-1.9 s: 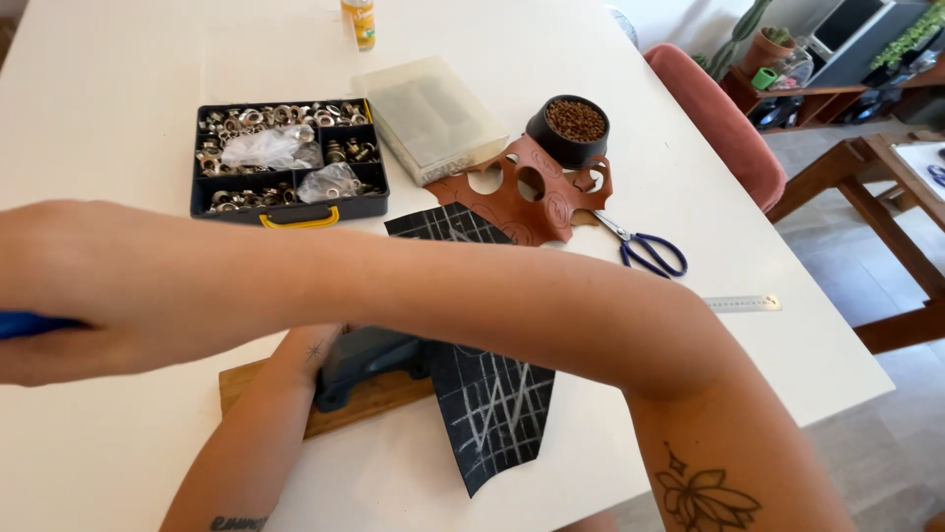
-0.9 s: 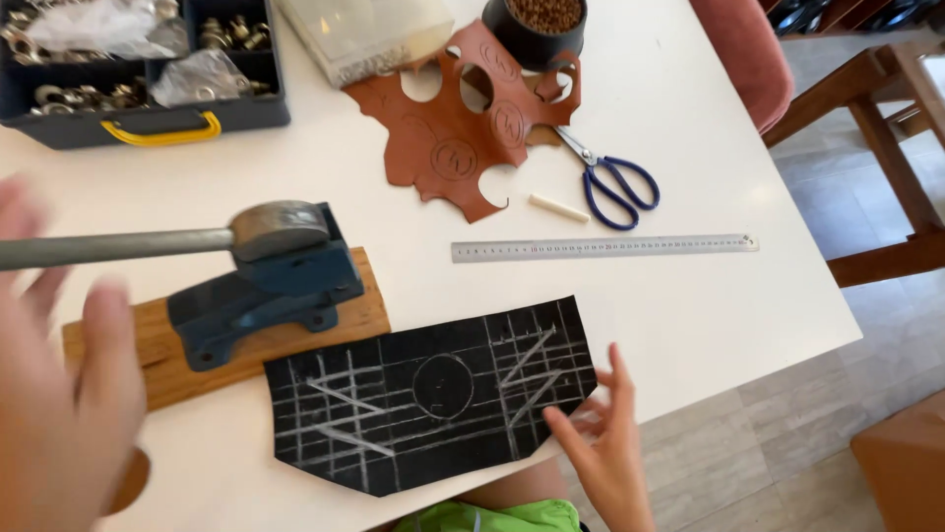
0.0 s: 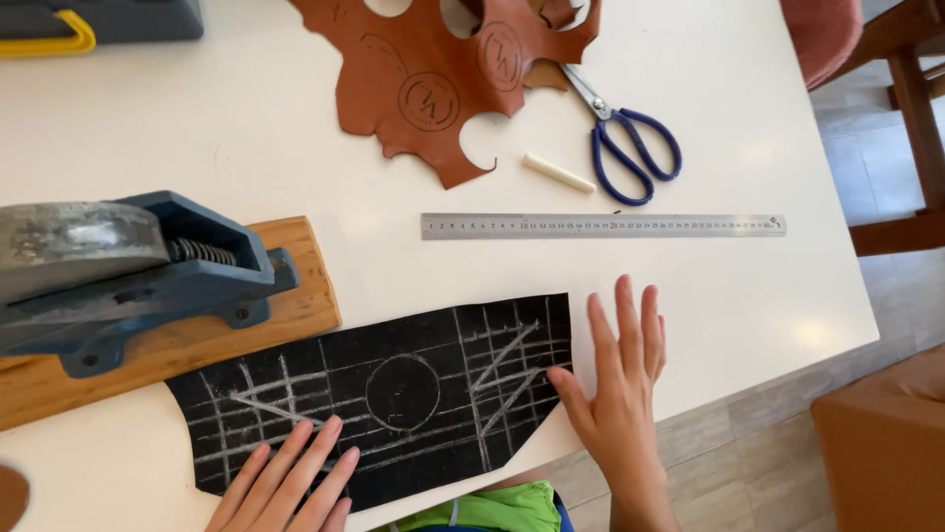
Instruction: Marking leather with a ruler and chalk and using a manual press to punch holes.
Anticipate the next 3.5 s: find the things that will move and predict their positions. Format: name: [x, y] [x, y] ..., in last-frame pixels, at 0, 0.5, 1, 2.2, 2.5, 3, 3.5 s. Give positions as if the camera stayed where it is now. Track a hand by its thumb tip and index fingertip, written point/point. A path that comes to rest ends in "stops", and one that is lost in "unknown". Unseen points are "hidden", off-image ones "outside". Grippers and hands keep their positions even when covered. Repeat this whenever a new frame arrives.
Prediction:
steel ruler: [604, 226] [596, 223] [589, 221] [561, 224] [561, 224] [573, 235] [569, 242]
white chalk stick: [558, 173] [558, 173] [558, 173] [558, 173] [541, 162] [584, 198] [605, 212]
blue manual press on wooden base: [130, 296] [130, 296] [130, 296] [130, 296] [130, 296] [129, 289] [122, 238]
left hand: [346, 501]/[360, 445] [354, 501]/[363, 443] [362, 500]/[368, 447] [396, 520]/[376, 448] [381, 522]/[363, 447] [180, 359]/[5, 248] [163, 287]/outside
right hand: [559, 362]/[600, 294] [625, 252]/[619, 217] [626, 226]/[618, 207] [586, 206]/[578, 187] [532, 173]/[546, 161] [558, 241]/[565, 214] [568, 239]/[557, 228]

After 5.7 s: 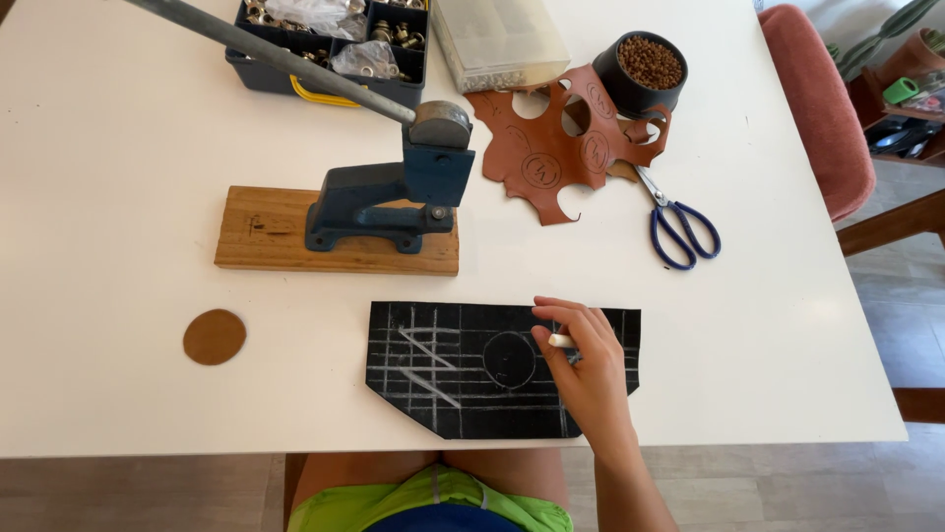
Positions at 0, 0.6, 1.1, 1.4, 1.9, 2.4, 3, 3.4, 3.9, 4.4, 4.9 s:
steel ruler: hidden [268, 349] [264, 346] [261, 353] [253, 364] [260, 359] [267, 347] [274, 349] [273, 341] [270, 336] [263, 342]
white chalk stick: [563, 341] [524, 355] [525, 356] [522, 356] [492, 362] [487, 375] stops
left hand: [167, 447]/[163, 507] [337, 352]/[394, 335] [365, 364]/[386, 334] [339, 355]/[381, 337] [365, 389]/[382, 347] [371, 382]/[380, 348] [368, 367]/[380, 338] [361, 375]/[381, 348] [361, 364]/[382, 347] [359, 356]/[383, 339] [357, 358]/[378, 346]
right hand: [535, 327]/[533, 316] [498, 351]/[505, 321] [501, 351]/[507, 321] [501, 353]/[506, 323] [468, 355]/[477, 330] [461, 360]/[468, 341] [462, 360]/[463, 346] [461, 359]/[465, 347] [460, 355]/[463, 346] [459, 351]/[464, 343] [461, 352]/[462, 337]

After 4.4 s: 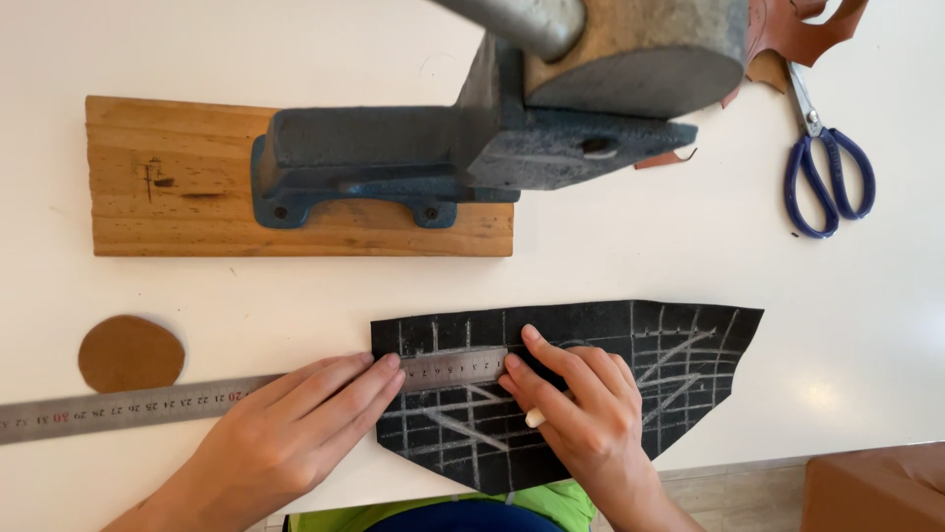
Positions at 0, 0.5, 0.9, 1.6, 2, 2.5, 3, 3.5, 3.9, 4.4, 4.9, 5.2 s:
steel ruler: [211, 400] [202, 405] [202, 405] [200, 408] [194, 409] [199, 409] [192, 409] stops
white chalk stick: [537, 417] [539, 415] [540, 412] [576, 365] [533, 317] [543, 335] [536, 346] [540, 350] [539, 349] [536, 351] [543, 342] [524, 346]
left hand: [362, 409]/[396, 372] [358, 400]/[388, 380] [352, 404]/[389, 383] stops
right hand: [503, 371]/[511, 364] [504, 371]/[509, 354] [503, 372]/[508, 352] [585, 356]/[563, 300] [526, 326]/[497, 298] [522, 341]/[517, 329] [516, 353]/[517, 344] [519, 355]/[519, 347] [521, 355]/[519, 345] [516, 354]/[518, 350] [518, 353]/[521, 339] [499, 353]/[502, 343]

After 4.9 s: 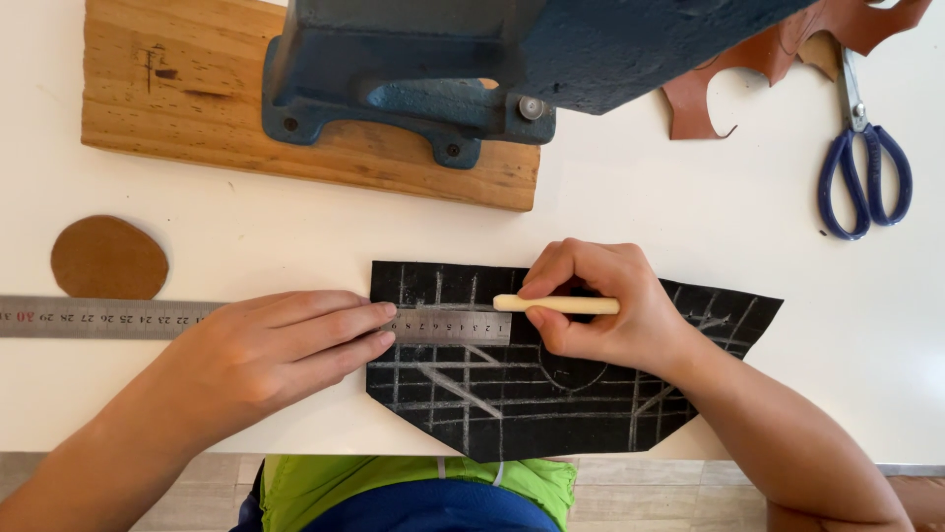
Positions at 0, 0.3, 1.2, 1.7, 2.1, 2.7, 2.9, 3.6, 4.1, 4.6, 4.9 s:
steel ruler: [165, 319] [169, 317] [176, 318] [398, 327] [396, 326] [184, 316] stops
white chalk stick: [555, 304] [534, 307] [599, 268] outside outside [666, 279] [585, 288] [568, 286] [551, 312] [551, 303] [549, 304]
left hand: [344, 350]/[383, 333] [343, 342]/[384, 331] [344, 349]/[385, 334] [315, 397]/[386, 348] [313, 384]/[376, 336] [352, 350]/[384, 332] [347, 350]/[384, 332] [344, 349]/[383, 331] [346, 344]/[385, 332] stops
right hand: [527, 312]/[532, 299] [507, 311]/[511, 301] [561, 278]/[562, 266] outside outside [640, 276]/[647, 260] [560, 296]/[565, 284] [547, 291]/[542, 279] [524, 314]/[530, 303] stops

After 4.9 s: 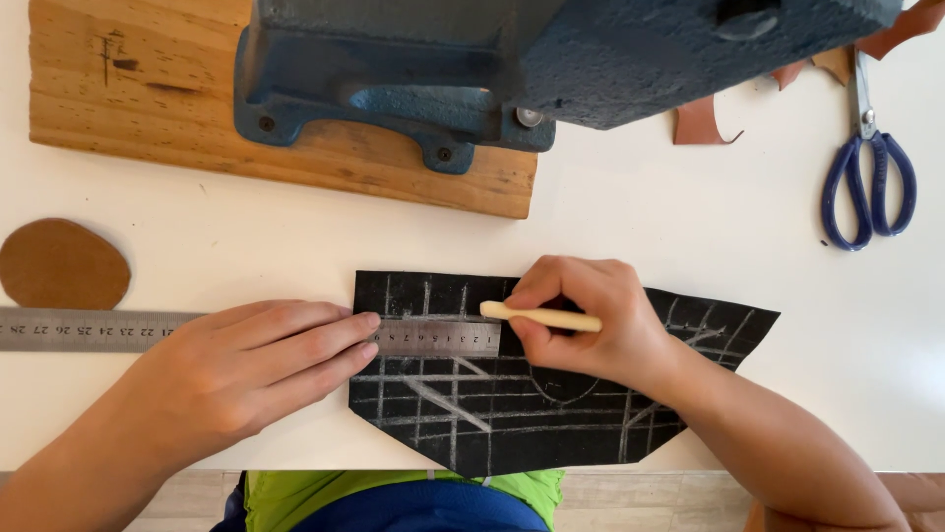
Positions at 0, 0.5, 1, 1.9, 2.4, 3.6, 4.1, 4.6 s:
steel ruler: [154, 331] [144, 331] [132, 334] [131, 333] [126, 332] [124, 333] [125, 330] [140, 332]
white chalk stick: [540, 316] [518, 327] [506, 322] [502, 321] [523, 302] [483, 322] [497, 301] [530, 258]
right hand: [513, 320]/[519, 310] [491, 330]/[494, 321] [477, 327]/[481, 311] [474, 327]/[474, 310] [497, 311]/[499, 296] [454, 328]/[460, 315] [464, 311]/[469, 296] [511, 254]/[517, 254]

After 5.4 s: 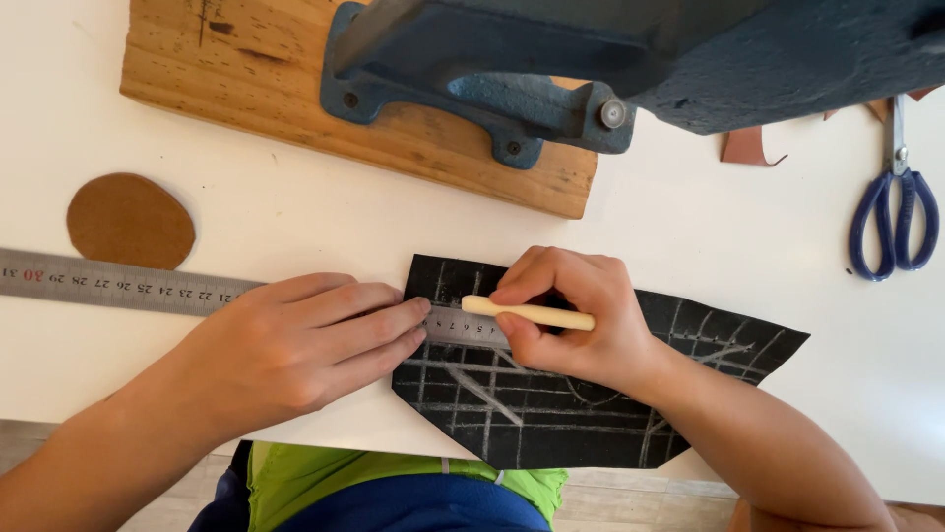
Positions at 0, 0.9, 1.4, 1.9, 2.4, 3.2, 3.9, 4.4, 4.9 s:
steel ruler: [195, 293] [192, 295] [192, 293] [193, 293] [192, 293] [192, 292] [150, 312] [118, 283] [124, 273]
white chalk stick: [529, 313] [522, 315] [546, 291] [531, 304] [520, 308] [515, 301] [639, 261] [805, 189] [783, 205]
left hand: [390, 339]/[412, 332] [389, 338]/[413, 332] [388, 333]/[409, 331] [387, 336]/[414, 332] [388, 335]/[411, 330] [388, 335]/[411, 329] [374, 363]/[409, 348] [330, 338]/[379, 321] [231, 379]/[294, 323]
right hand: [502, 315]/[508, 297] [495, 317]/[498, 306] [519, 293]/[522, 282] [502, 306]/[505, 293] [492, 311]/[494, 301] [488, 305]/[491, 292] [618, 254]/[620, 245] [765, 214]/[769, 187] [803, 274]/[800, 273]

